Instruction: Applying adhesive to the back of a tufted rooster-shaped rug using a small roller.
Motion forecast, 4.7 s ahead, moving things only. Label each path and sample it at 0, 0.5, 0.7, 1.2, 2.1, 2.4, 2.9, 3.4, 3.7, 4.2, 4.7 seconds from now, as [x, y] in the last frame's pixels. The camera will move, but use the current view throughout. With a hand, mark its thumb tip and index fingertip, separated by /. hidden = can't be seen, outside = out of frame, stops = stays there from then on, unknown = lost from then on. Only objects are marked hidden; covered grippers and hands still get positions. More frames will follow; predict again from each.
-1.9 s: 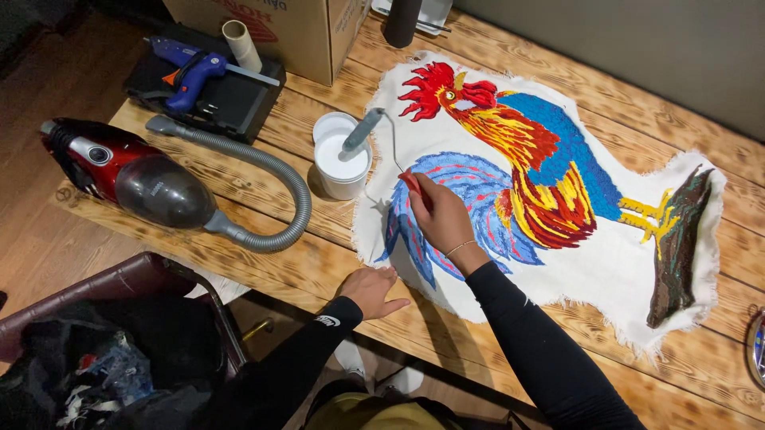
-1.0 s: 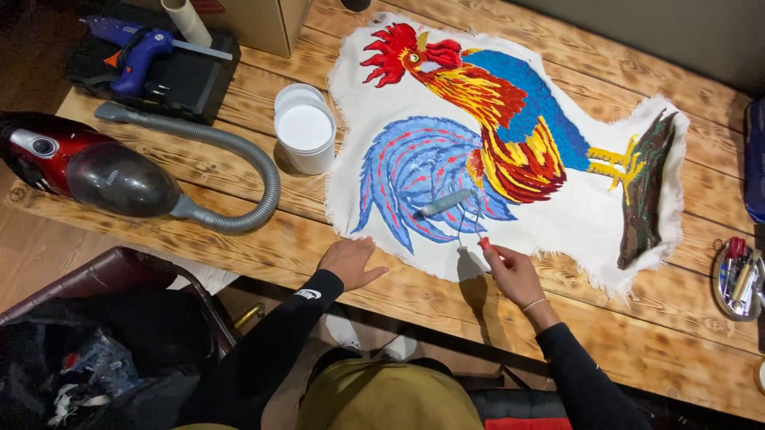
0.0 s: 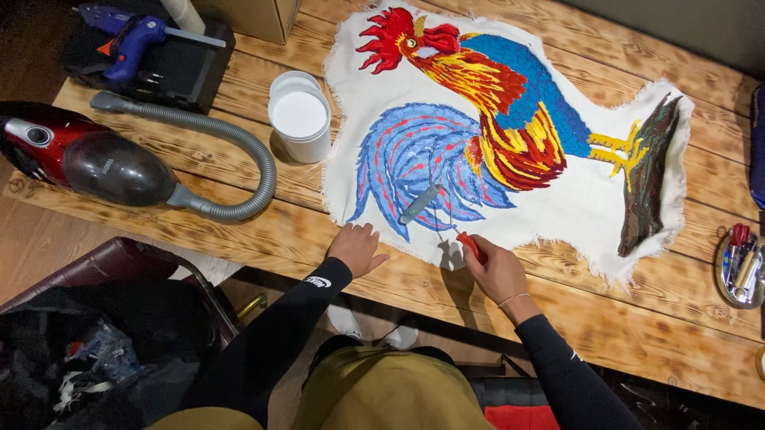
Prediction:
small paint roller with red handle: [438, 221] [452, 218] [438, 212] [429, 204] [416, 228] [403, 219] [414, 211] [412, 207] [441, 237] [442, 216] [435, 209]
right hand: [466, 247]/[469, 237] [469, 248]/[474, 237] [459, 238]/[465, 227] [451, 228]/[457, 218] [442, 249]/[444, 235] [429, 240]/[431, 227] [430, 239]/[434, 231] [424, 235]/[428, 231] [454, 264]/[456, 256] [454, 244]/[454, 240] [444, 235]/[449, 231]

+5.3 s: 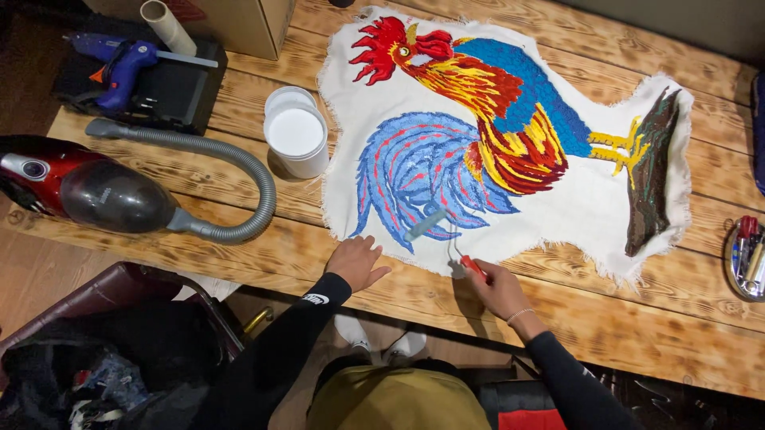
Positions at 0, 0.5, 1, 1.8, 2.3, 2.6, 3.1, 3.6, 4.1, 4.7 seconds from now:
small paint roller with red handle: [453, 244] [452, 250] [443, 243] [406, 156] [327, 136] [355, 124] [353, 140] [408, 189] [406, 198] [409, 211]
left hand: [387, 269]/[376, 248] [387, 269]/[375, 248] [387, 270]/[375, 250] [348, 221]/[345, 195] [333, 231]/[335, 203] stops
right hand: [470, 271]/[471, 264] [466, 279]/[471, 269] [458, 272]/[463, 263] [409, 195]/[414, 179] [357, 168]/[356, 144] [367, 162]/[368, 150] [384, 166]/[364, 174] [424, 219]/[426, 213] [421, 229]/[426, 218] [427, 242]/[431, 230]

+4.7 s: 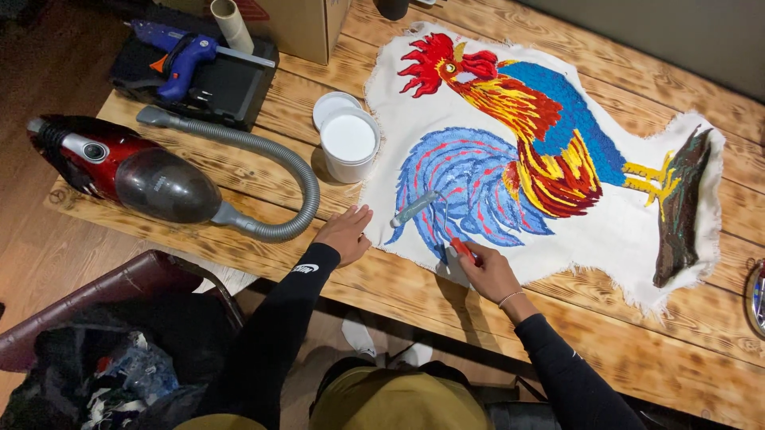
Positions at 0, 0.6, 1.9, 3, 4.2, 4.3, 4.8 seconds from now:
small paint roller with red handle: [445, 225] [473, 204] [539, 204] [492, 200] [509, 182] [514, 182] [500, 190]
left hand: [364, 238]/[368, 211] [365, 240]/[368, 211] [366, 234]/[372, 212] [366, 219]/[370, 198] stops
right hand: [462, 257]/[465, 245] [479, 234]/[474, 229] [531, 230]/[523, 240] [496, 234]/[500, 223] [509, 217]/[517, 204] [511, 217]/[521, 202] [510, 225]/[517, 206]

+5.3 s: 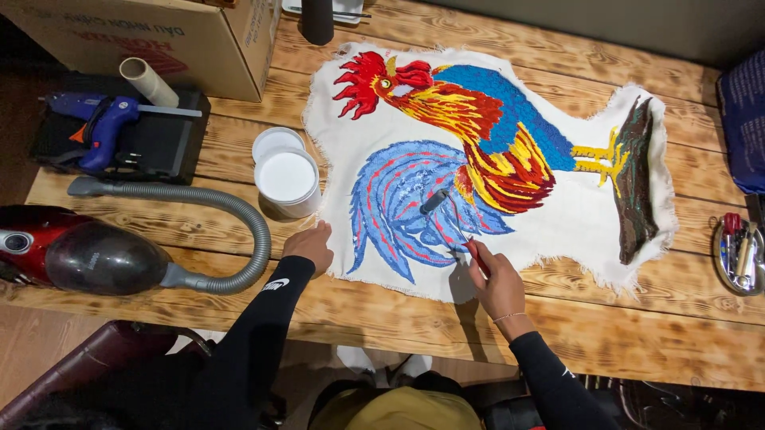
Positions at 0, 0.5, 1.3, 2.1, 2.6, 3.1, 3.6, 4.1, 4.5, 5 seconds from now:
small paint roller with red handle: [457, 226] [451, 227] [457, 221] [449, 220] [436, 246] [465, 224] [473, 200] [455, 199] [460, 203] [463, 212]
right hand: [472, 262]/[474, 242] [470, 264]/[473, 243] [472, 250]/[467, 240] [478, 247]/[472, 228] [477, 273]/[460, 249] [486, 244]/[480, 238] [490, 218]/[492, 238] [456, 223]/[452, 230] [471, 226]/[471, 238] [476, 237]/[472, 248]

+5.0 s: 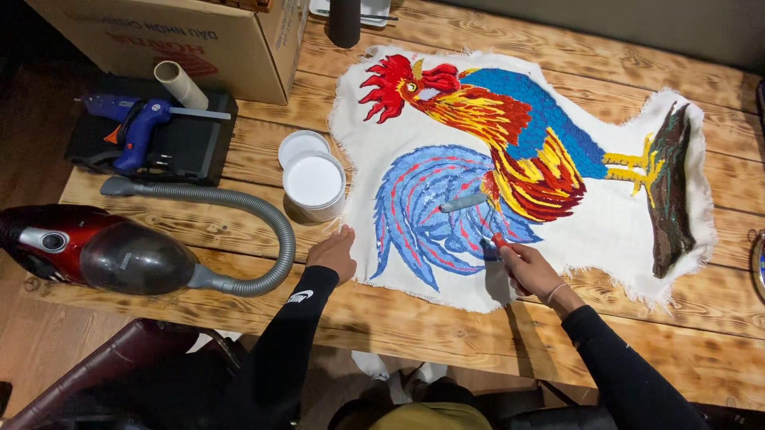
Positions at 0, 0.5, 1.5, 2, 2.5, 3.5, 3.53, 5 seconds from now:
small paint roller with red handle: [489, 223] [467, 218] [442, 215] [443, 228] [444, 230] [436, 250] [437, 261] [415, 302]
left hand: [344, 259]/[350, 229] [343, 261]/[350, 230] [344, 263]/[349, 232] [342, 264]/[348, 233] [341, 264]/[349, 233] [341, 261]/[347, 233] [342, 260]/[346, 233] [358, 265]/[348, 230]
right hand: [502, 249]/[498, 261] [467, 242]/[465, 254] [421, 229]/[417, 243] [426, 246]/[424, 262] [428, 248]/[427, 263] [432, 273]/[430, 283] [433, 282]/[431, 292] [411, 333]/[419, 338]

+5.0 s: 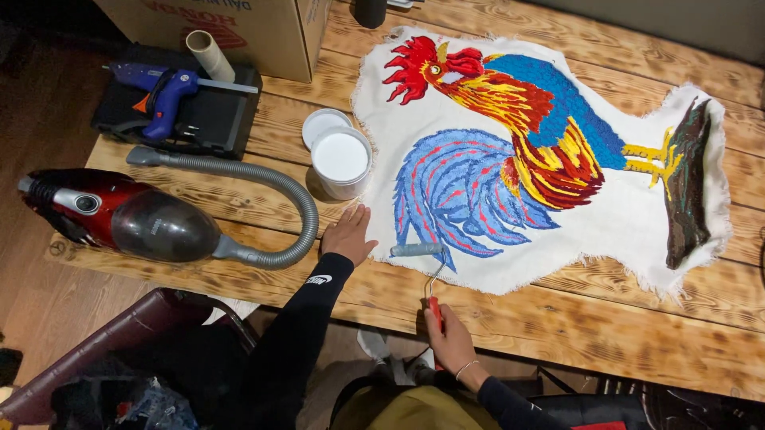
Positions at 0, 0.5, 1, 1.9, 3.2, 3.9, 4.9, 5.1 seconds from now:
small paint roller with red handle: [430, 281] [434, 276] [451, 238] [453, 249] [401, 165] [463, 189] [566, 196] [562, 200]
left hand: [374, 242]/[366, 208] [371, 242]/[371, 210] [372, 244]/[371, 213] [370, 244]/[371, 213] [373, 214]/[365, 215] [396, 213]/[387, 218] [511, 221]/[499, 224] [515, 220]/[503, 225]
right hand: [426, 310]/[432, 316] [432, 307]/[438, 314] [455, 266]/[462, 274] [458, 275]/[464, 283] [421, 181]/[406, 204] [489, 210]/[467, 226] [571, 215]/[569, 228] [570, 221]/[569, 235]

